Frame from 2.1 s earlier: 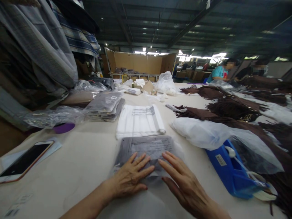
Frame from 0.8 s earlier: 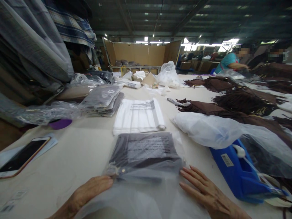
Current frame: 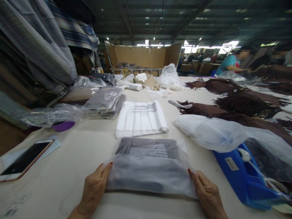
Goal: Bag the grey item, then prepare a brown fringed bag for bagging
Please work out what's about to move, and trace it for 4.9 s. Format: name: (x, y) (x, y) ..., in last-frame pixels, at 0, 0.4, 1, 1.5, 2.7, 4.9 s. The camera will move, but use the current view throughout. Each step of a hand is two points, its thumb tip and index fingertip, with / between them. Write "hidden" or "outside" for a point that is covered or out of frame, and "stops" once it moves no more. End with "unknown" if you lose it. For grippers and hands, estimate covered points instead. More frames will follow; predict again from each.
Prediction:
grey item in clear plastic bag: (148, 167) (148, 165) (147, 166) (145, 161) (145, 166) hidden
left hand: (111, 165)/(112, 167) (110, 163)/(108, 169) (154, 177)/(160, 161) (153, 176)/(157, 163) (155, 178)/(159, 162) unknown
right hand: (188, 173)/(191, 184) (186, 172)/(188, 181) (189, 171)/(192, 181) (281, 180)/(273, 186) unknown

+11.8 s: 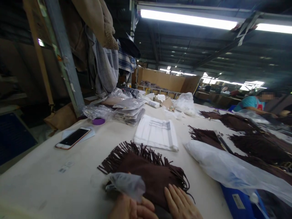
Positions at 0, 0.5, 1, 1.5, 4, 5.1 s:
brown fringed bag: (148, 178) (148, 177) (169, 173) (174, 168) (145, 178) (146, 178)
left hand: (138, 177)/(151, 199) (119, 188)/(130, 182) (131, 162)/(133, 167) (138, 151)/(134, 150) (144, 205)/(156, 198) (106, 187)/(110, 187)
right hand: (175, 203)/(164, 191) (190, 201)/(172, 187) (198, 171)/(201, 178) (206, 163)/(216, 168) unknown

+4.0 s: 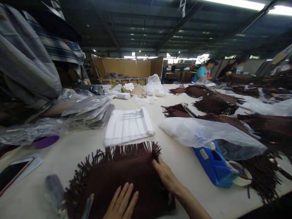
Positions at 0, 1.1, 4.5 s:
brown fringed bag: (121, 182) (120, 184) (125, 176)
left hand: (126, 211)/(137, 196) outside (101, 184)/(103, 166)

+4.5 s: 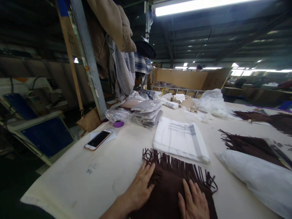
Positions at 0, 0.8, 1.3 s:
left hand: (153, 184)/(154, 167) (160, 188)/(159, 170) (144, 159)/(141, 165)

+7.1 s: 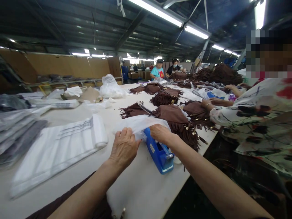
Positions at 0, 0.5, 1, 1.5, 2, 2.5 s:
small clear plastic sleeve: hidden hidden hidden (104, 185) outside outside
left hand: (139, 138)/(133, 135) (133, 135)/(129, 137) (134, 146)/(135, 134) (102, 193)/(102, 190) outside outside
right hand: (143, 128)/(143, 128) (140, 117)/(138, 118) unknown

